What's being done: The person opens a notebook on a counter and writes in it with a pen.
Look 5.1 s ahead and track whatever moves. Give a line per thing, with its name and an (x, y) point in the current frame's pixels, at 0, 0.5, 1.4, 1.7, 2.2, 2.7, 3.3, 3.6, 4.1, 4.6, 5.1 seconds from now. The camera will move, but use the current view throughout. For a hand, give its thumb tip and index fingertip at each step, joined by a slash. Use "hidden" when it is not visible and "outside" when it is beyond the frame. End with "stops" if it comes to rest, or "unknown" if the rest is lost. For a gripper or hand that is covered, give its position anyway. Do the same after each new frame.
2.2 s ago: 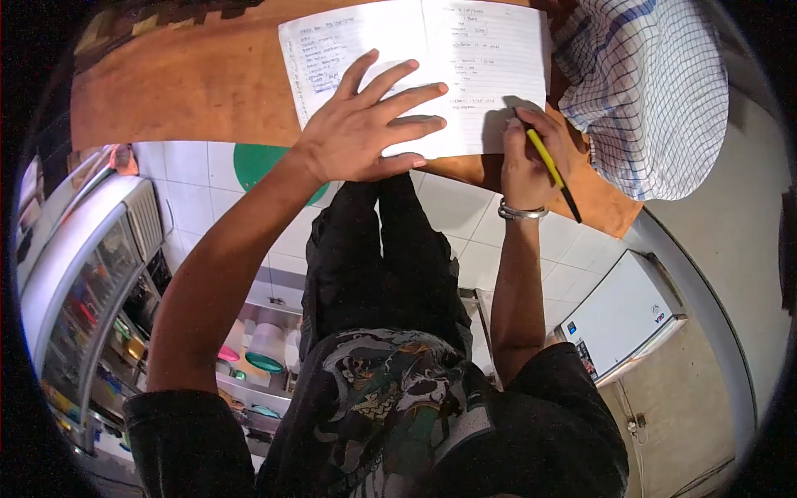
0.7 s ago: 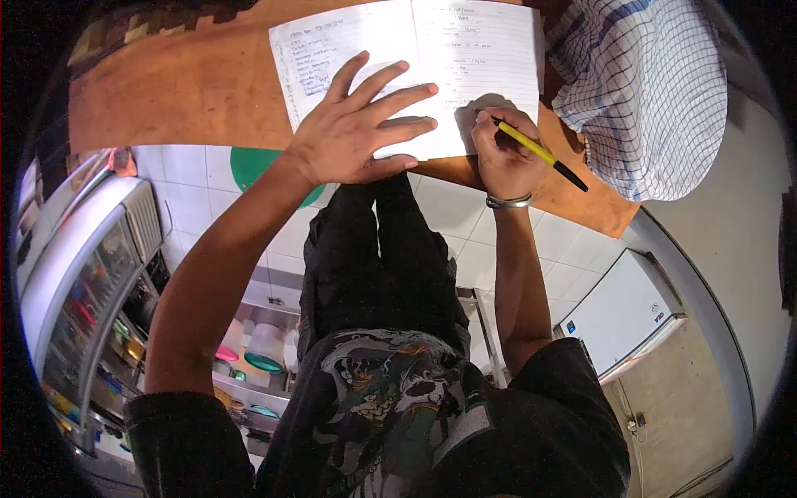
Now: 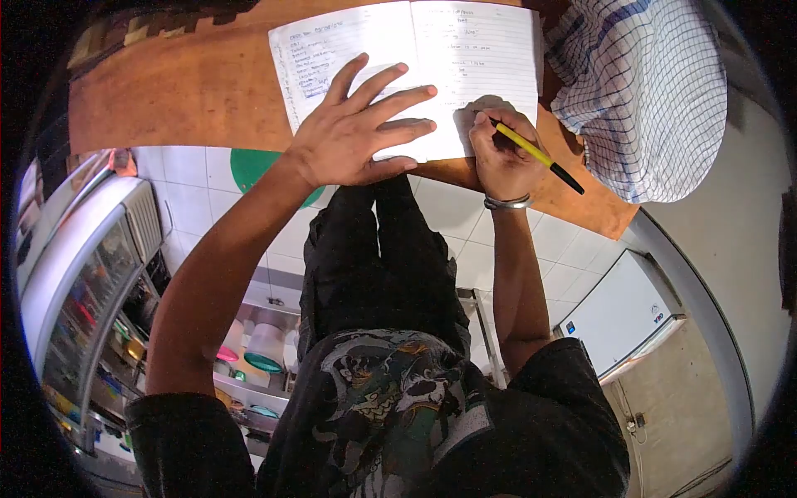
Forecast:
yellow and black pen: (530, 149) (529, 149) (535, 151) (534, 150) (536, 150) (538, 148) (498, 159) stops
right hand: (477, 120)/(487, 113) (478, 120)/(488, 114) (482, 120)/(491, 114) (485, 119)/(491, 114) (488, 118)/(493, 114) (488, 118)/(496, 113) (449, 125)/(458, 115) (448, 127)/(456, 119) stops

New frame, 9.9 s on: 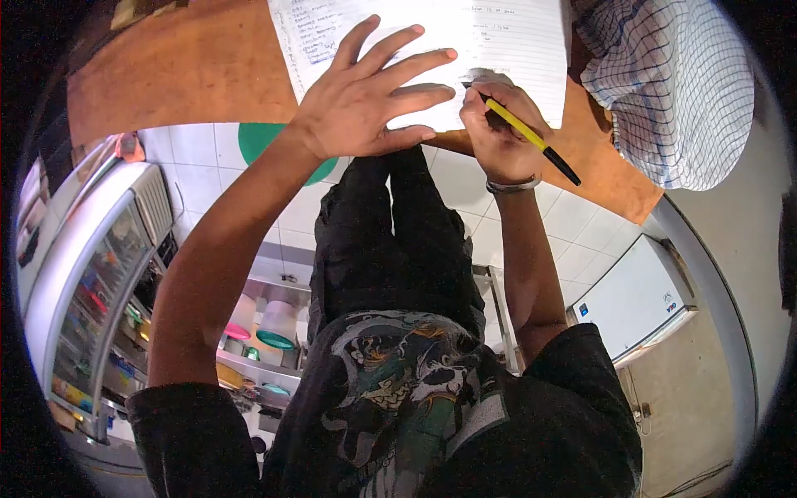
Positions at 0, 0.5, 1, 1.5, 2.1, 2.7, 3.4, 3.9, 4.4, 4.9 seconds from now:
yellow and black pen: (522, 129) (526, 128) (531, 129) (556, 135) (547, 133) (560, 130) (560, 129) (561, 130) (571, 135) (537, 140)
right hand: (466, 98)/(479, 85) (470, 95)/(483, 84) (479, 92)/(488, 84) (502, 100)/(510, 93) (500, 92)/(510, 86) (505, 94)/(514, 90) (506, 89)/(515, 85) (508, 88)/(517, 84) (516, 96)/(523, 91) (488, 99)/(498, 92)

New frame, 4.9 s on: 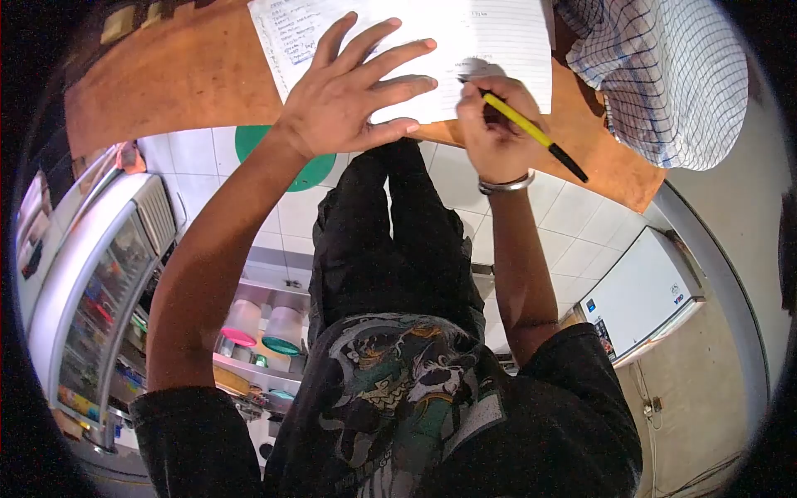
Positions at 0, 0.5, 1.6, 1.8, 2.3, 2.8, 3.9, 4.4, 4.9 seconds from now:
yellow and black pen: (523, 124) (498, 119) (491, 134) (491, 114) (490, 93) hidden (486, 121) stops
left hand: (411, 125)/(428, 84) (410, 128)/(418, 84) (389, 184)/(383, 149) (364, 417)/(361, 404) outside outside (342, 378)/(348, 365) (362, 352)/(367, 336) (354, 343)/(360, 333)
right hand: (470, 86)/(479, 78) (435, 93)/(446, 80) (471, 101)/(484, 73) (472, 89)/(489, 58) (465, 78)/(487, 43) (472, 93)/(495, 56) (457, 105)/(478, 70) (464, 98)/(484, 64) (469, 97)/(483, 72)

